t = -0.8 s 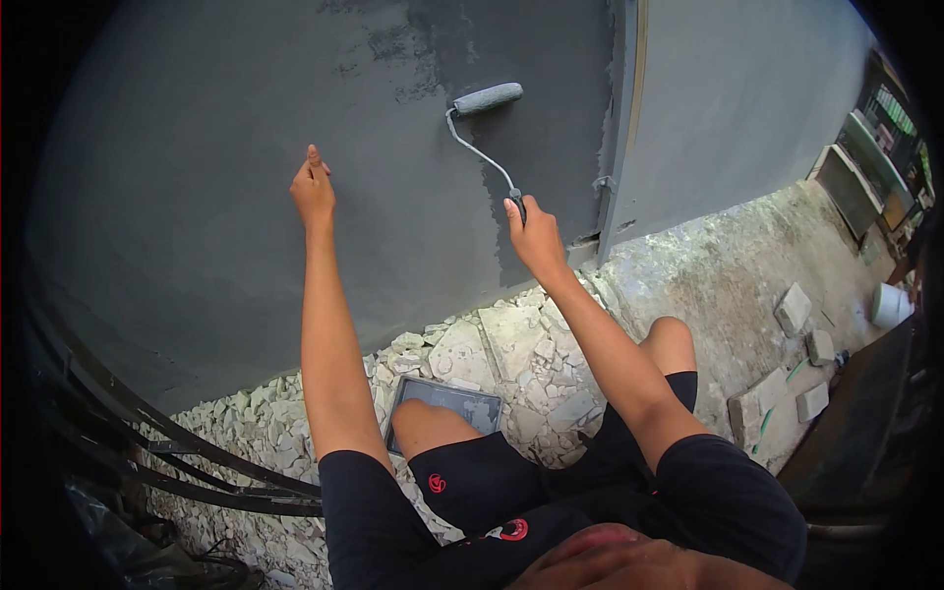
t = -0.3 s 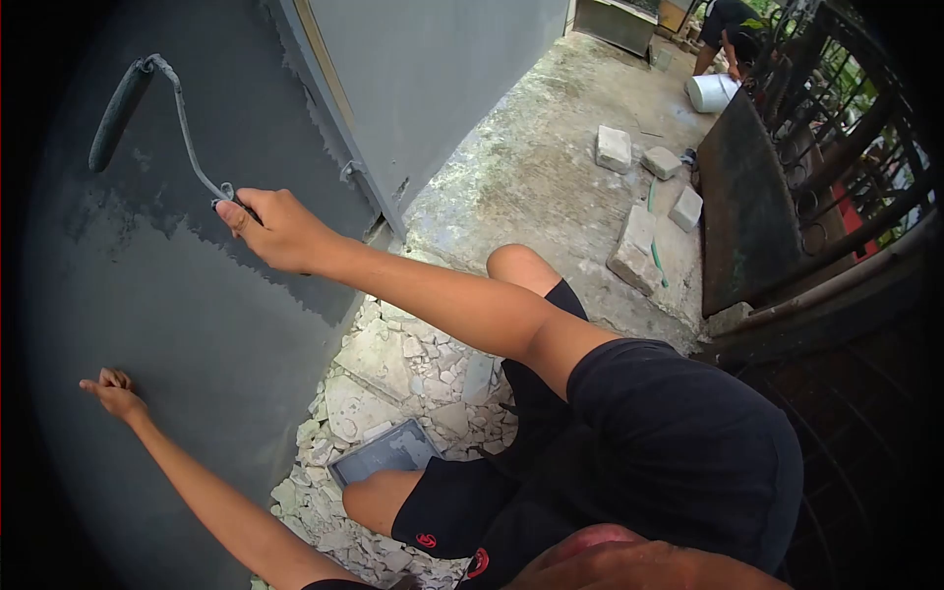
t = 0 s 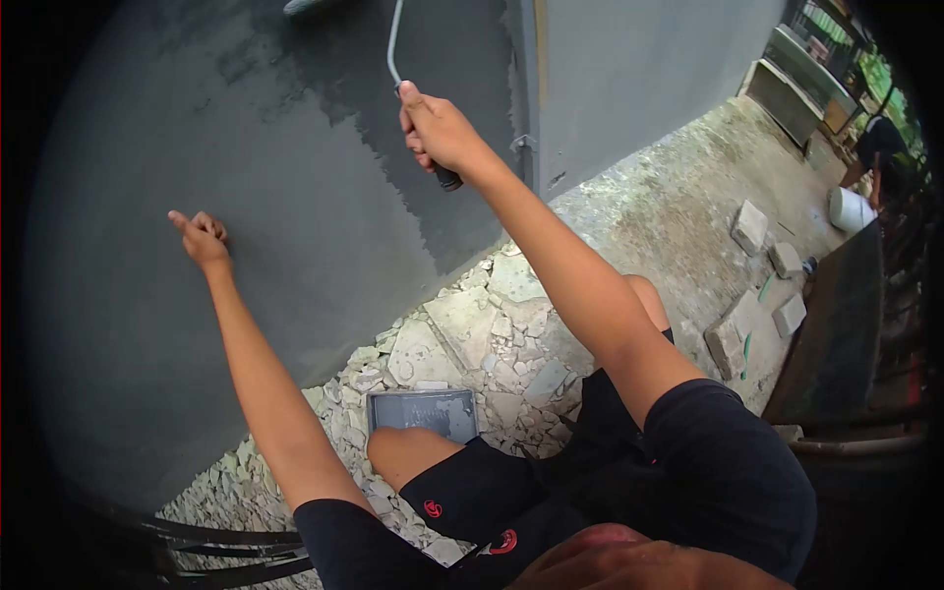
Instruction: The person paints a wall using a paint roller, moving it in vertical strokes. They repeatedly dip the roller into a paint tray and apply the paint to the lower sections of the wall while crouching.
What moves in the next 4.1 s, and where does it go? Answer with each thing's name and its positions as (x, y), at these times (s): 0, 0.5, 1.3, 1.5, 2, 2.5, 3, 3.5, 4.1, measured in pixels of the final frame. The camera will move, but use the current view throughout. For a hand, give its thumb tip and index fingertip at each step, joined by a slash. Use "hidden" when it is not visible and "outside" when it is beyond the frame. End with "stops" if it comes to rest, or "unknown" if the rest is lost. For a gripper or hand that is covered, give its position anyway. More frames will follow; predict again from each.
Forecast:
small gray paint roller with black handle: (392, 47) (398, 62) (333, 1) (380, 54) outside outside outside (485, 89) outside
right hand: (404, 86)/(411, 132) (413, 119)/(425, 159) (335, 5)/(356, 53) (387, 116)/(401, 160) (431, 8)/(442, 61) (425, 3)/(432, 58) outside/(413, 28) (483, 146)/(475, 184) (455, 14)/(434, 56)

